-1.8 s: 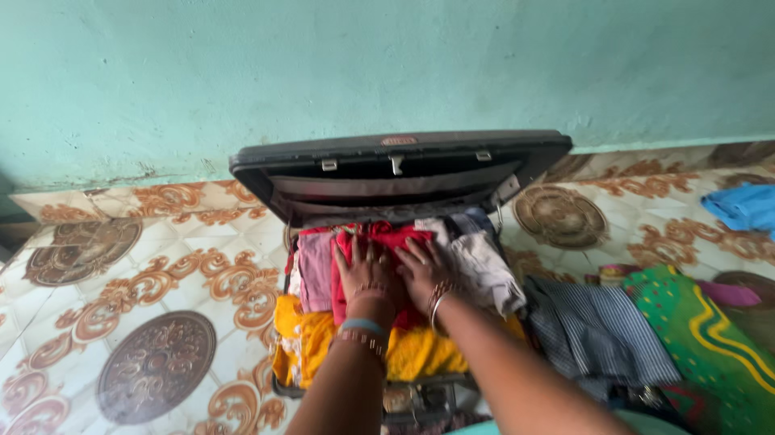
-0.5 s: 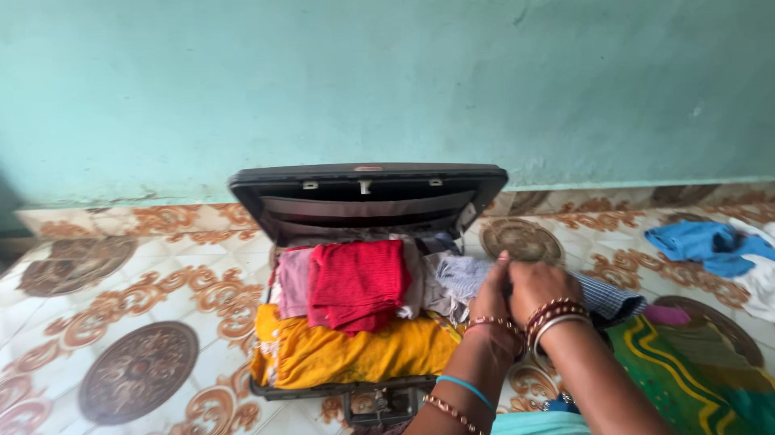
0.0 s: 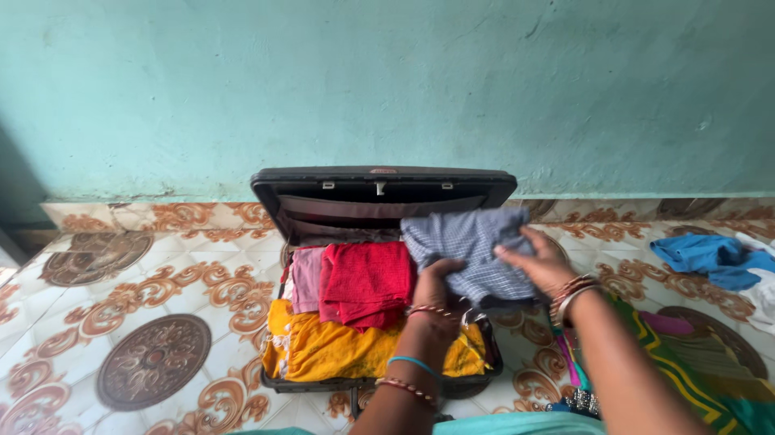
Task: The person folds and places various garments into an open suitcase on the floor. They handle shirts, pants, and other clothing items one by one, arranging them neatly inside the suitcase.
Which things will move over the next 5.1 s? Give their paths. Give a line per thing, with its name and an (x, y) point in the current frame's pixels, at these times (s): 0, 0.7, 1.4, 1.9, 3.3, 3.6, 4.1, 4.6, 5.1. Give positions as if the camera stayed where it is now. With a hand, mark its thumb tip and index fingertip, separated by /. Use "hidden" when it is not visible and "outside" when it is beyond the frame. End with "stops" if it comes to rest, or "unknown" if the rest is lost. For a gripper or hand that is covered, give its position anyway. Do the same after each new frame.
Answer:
blue checked garment: (472, 251) (438, 274) (433, 280) (426, 275) (423, 285) (442, 279) (431, 277) stops
left hand: (461, 262)/(462, 265) (423, 296)/(410, 276) (425, 270)/(419, 243) (426, 275)/(417, 240) (409, 332)/(399, 252) (415, 323)/(391, 252) (399, 311)/(380, 249) (341, 294)/(322, 268) (405, 282)/(401, 244)
right hand: (498, 254)/(512, 231) (461, 296)/(480, 271) (440, 262)/(444, 247) (437, 272)/(444, 250) (400, 254)/(406, 238) (391, 262)/(399, 245) (380, 259)/(379, 252) (350, 275)/(363, 248) (457, 266)/(451, 250)

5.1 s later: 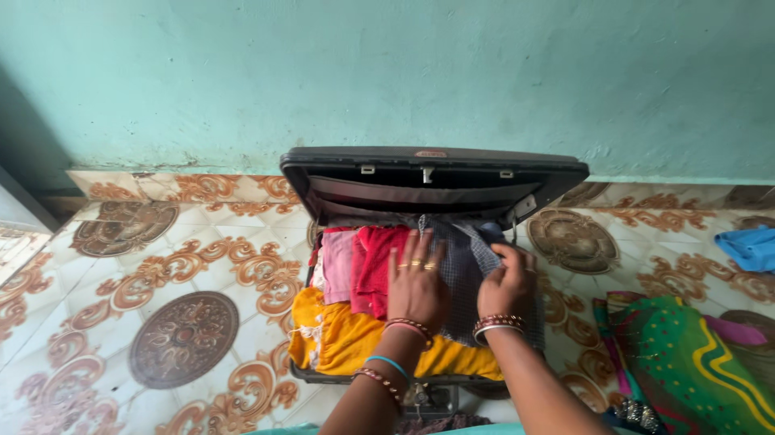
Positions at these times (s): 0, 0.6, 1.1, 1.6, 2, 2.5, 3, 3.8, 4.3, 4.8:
blue checked garment: (470, 278) (460, 281) (475, 291) (482, 326) (452, 326) (189, 389) (182, 410) stops
red garment: (374, 268) (374, 268) (374, 268) (374, 268) (374, 268) (374, 268) (393, 269) (396, 268) (407, 275) (266, 290)
left hand: (442, 283)/(437, 239) (439, 296)/(422, 255) (477, 314)/(432, 286) (482, 330)/(472, 330) (407, 302)/(415, 300) (170, 355)/(132, 340) (373, 279)/(339, 265) (390, 259)/(397, 268) (386, 271)/(392, 275) (230, 311)/(236, 287)
right hand: (503, 266)/(497, 247) (456, 294)/(469, 271) (484, 312)/(483, 287) (508, 316)/(534, 312) (505, 307)/(493, 298) (259, 366)/(285, 312) (375, 341)/(394, 265) (398, 301)/(389, 280) (413, 260)/(413, 262) (329, 264)/(337, 258)

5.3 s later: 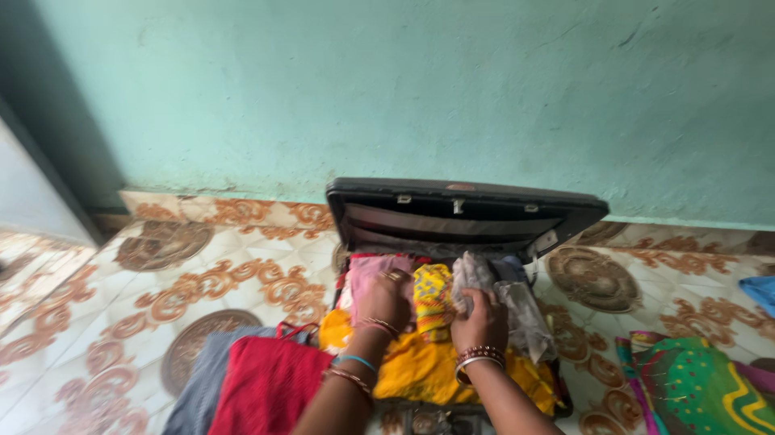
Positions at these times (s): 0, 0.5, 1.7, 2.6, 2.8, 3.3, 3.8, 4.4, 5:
yellow and red patterned cloth: (432, 296) (455, 281) (235, 390) (229, 388) stops
grey folded cloth: (472, 280) (485, 285) (268, 391) (294, 402) stops
pink cloth: (373, 280) (373, 280) (373, 280) (392, 273) (387, 262) (421, 296) (417, 303) (289, 346) (227, 392)
left hand: (398, 299)/(404, 276) (465, 299)/(445, 291) (225, 427)/(225, 376) (396, 313)/(399, 279) (395, 291)/(384, 266) (428, 342)/(426, 310) (390, 302)/(392, 308) (263, 380)/(278, 368) (388, 342)/(387, 325)
right hand: (461, 315)/(464, 295) (497, 322)/(500, 294) outside/(272, 391) (430, 350)/(438, 316) (428, 350)/(438, 318) (442, 304)/(449, 299) (436, 315)/(443, 288) (370, 349)/(366, 322) (435, 366)/(433, 332)

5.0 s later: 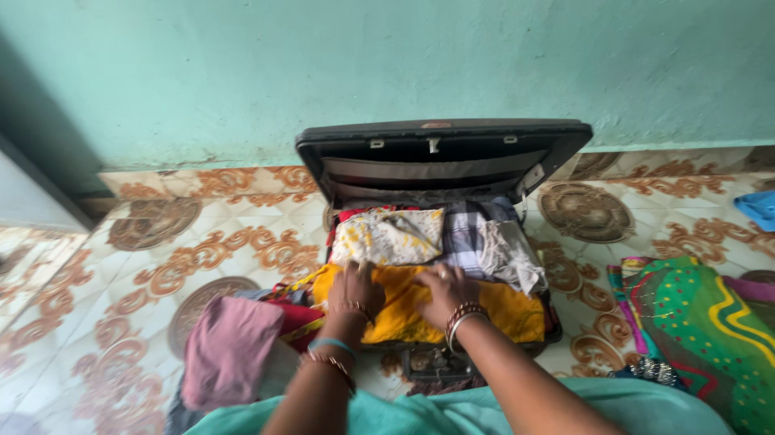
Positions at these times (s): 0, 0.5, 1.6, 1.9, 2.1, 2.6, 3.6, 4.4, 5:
light grey crumpled cloth: (510, 255) (510, 255) (510, 255) (510, 255) (510, 255) (493, 242) (397, 253) (249, 329) (264, 338)
left hand: (374, 284)/(373, 269) (389, 305)/(355, 275) (387, 334)/(378, 318) (357, 312)/(347, 301) (369, 301)/(360, 298) (460, 291)/(437, 254) (381, 222)/(400, 230) (261, 313)/(245, 315) (434, 304)/(424, 265)
right hand: (421, 302)/(418, 272) (422, 324)/(422, 265) (461, 318)/(461, 268) (497, 305)/(472, 261) (494, 299)/(479, 256) (477, 274)/(509, 230) (433, 280)/(415, 263) (420, 297)/(413, 289) (431, 293)/(433, 262)

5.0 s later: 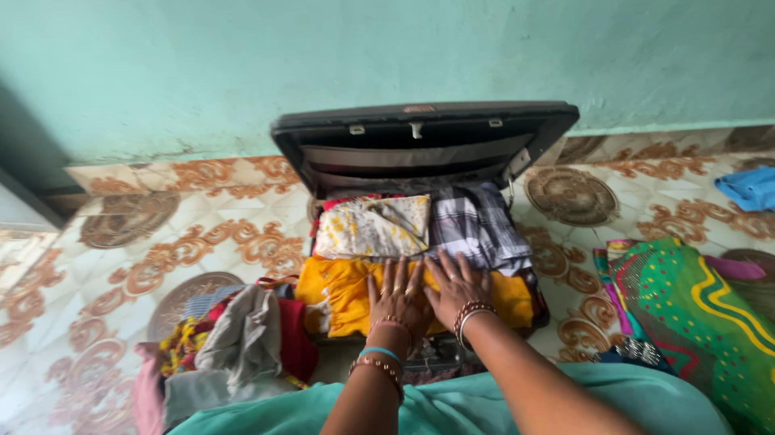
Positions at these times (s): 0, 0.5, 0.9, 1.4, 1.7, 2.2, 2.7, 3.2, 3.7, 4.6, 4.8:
left hand: (430, 298)/(419, 259) (413, 317)/(377, 262) (402, 328)/(351, 268) (400, 320)/(346, 269) (400, 322)/(347, 272) (392, 318)/(359, 272) (474, 306)/(459, 248) (515, 312)/(498, 267) (442, 324)/(423, 298) (444, 324)/(393, 300) (444, 320)/(393, 302)
right hand: (426, 287)/(427, 255) (429, 311)/(437, 264) (432, 319)/(438, 260) (430, 316)/(436, 260) (432, 318)/(437, 261) (436, 323)/(442, 268) (480, 313)/(484, 268) (512, 312)/(502, 271) (470, 313)/(460, 291) (481, 304)/(480, 294) (474, 306)/(476, 294)

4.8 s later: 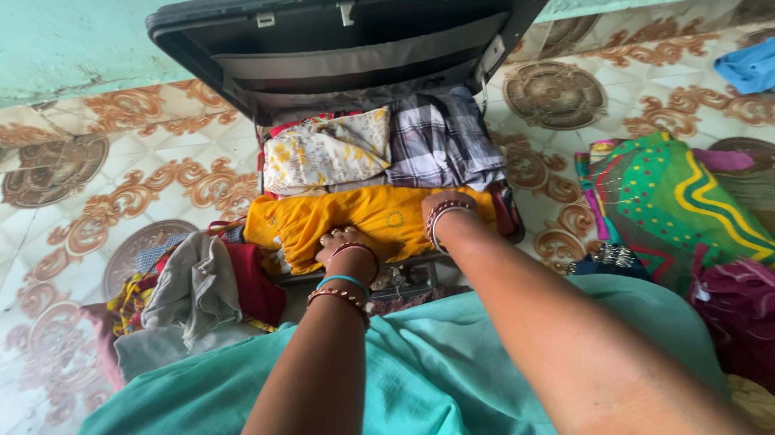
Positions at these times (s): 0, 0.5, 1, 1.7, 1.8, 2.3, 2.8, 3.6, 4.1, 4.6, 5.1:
maroon garment: (736, 308) (736, 308) (736, 308) (736, 308) (736, 308) (736, 308) (736, 308) (772, 343) outside (700, 141) (446, 175)
left hand: (403, 245)/(350, 231) (403, 247)/(350, 232) (395, 273)/(400, 259) (390, 261)/(385, 242) (390, 258)/(384, 240) (424, 220)/(423, 186) (673, 219)/(656, 176) (760, 317)/(762, 294) outside (740, 20)/(700, 19) (386, 125)/(362, 146)
right hand: (437, 227)/(440, 214) (438, 232)/(440, 208) (421, 248)/(413, 241) (415, 269)/(410, 239) (413, 264)/(410, 236) (469, 209)/(454, 190) (682, 212)/(693, 178) (751, 298)/(742, 279) outside (723, 147)/(704, 144) (542, 103)/(541, 109)

